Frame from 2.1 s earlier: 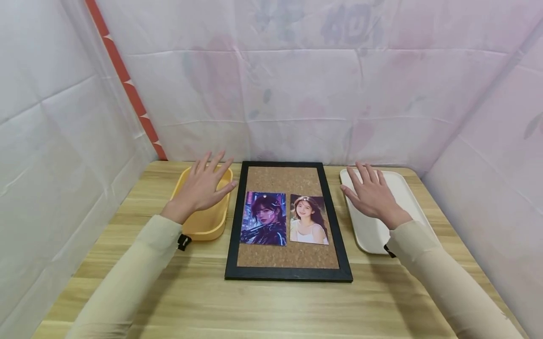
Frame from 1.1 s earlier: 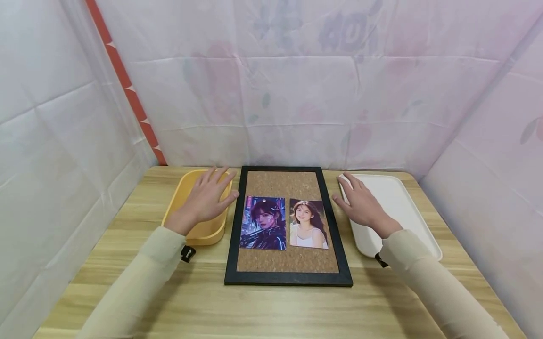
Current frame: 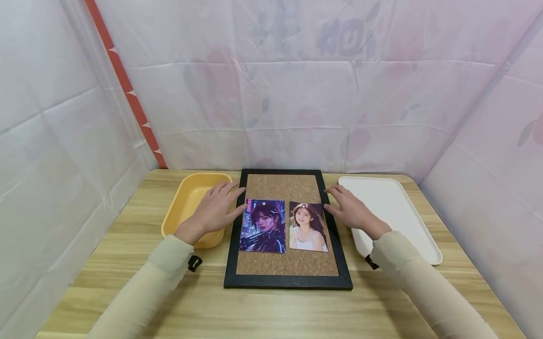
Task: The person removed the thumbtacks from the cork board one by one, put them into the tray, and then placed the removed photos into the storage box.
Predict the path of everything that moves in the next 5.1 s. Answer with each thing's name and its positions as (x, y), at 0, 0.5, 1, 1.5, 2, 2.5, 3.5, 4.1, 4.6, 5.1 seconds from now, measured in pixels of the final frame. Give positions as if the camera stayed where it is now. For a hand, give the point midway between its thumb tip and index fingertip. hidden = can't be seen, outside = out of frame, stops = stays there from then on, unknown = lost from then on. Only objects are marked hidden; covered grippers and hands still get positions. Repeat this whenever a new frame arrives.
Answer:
left hand: (249, 198) (255, 202) (260, 206) (266, 214) (278, 222) (285, 228) (299, 233) (301, 233) unknown
right hand: (331, 199) (327, 201) (326, 203) (323, 204) (320, 204) (317, 204) (312, 208) stops

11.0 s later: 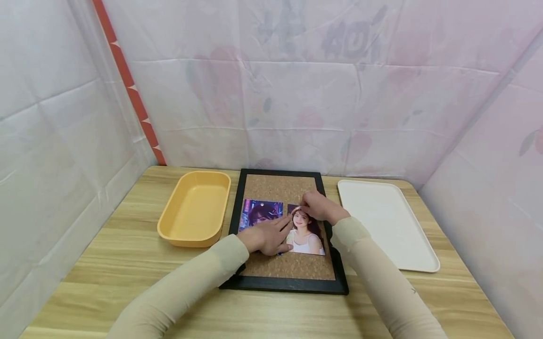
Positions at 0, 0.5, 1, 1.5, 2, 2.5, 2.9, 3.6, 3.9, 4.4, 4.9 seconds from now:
small metal thumbtack: hidden hidden hidden (303, 207) (304, 207) (306, 206) (309, 205) (318, 207) (321, 208) (326, 209) (332, 208)
right hand: (309, 211) (308, 212) (308, 211) (309, 210) (310, 208) (312, 208) (316, 206) (325, 210) (328, 211) (333, 212) (338, 212)

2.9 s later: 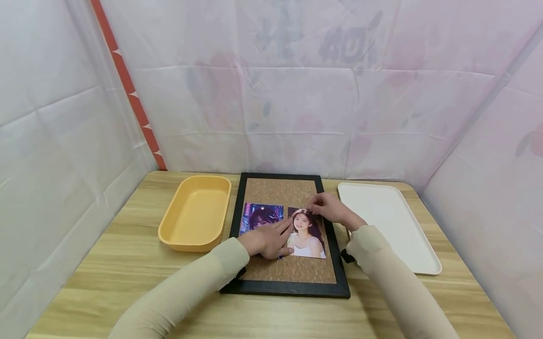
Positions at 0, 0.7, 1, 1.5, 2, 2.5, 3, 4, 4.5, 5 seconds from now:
small metal thumbtack: (309, 208) (318, 210) (321, 211) (326, 212) (332, 211) (337, 212) (343, 211) (354, 211) (356, 211) (359, 210)
right hand: (316, 209) (325, 212) (328, 214) (333, 215) (338, 215) (343, 215) (349, 214) (361, 214) (362, 214) (366, 213)

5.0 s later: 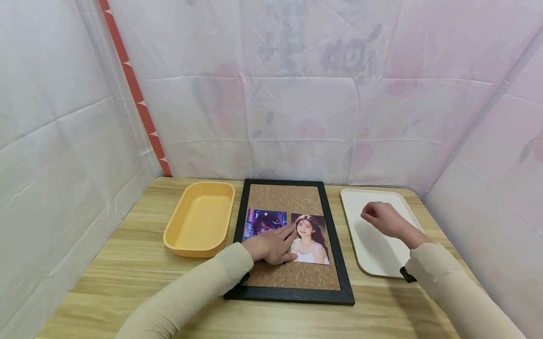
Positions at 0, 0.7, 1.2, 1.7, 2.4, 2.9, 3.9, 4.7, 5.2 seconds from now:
small metal thumbtack: (362, 216) (367, 216) (372, 216) (373, 216) (375, 218) stops
right hand: (369, 218) (374, 218) (379, 219) (382, 219) (385, 221) (386, 223) (388, 226) (392, 226) (378, 224)

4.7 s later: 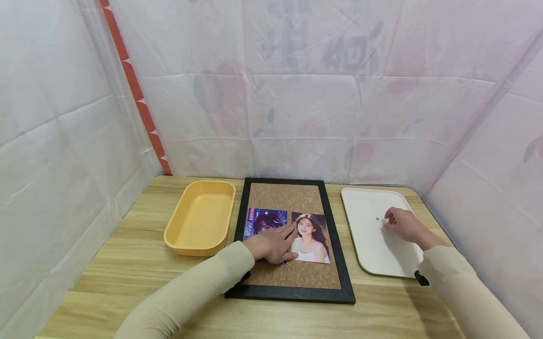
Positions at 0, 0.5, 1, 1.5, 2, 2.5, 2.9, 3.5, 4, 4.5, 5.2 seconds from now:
right hand: (393, 225) (379, 222) (362, 222) (353, 221) (346, 219) (337, 218) (332, 216) (327, 216) stops

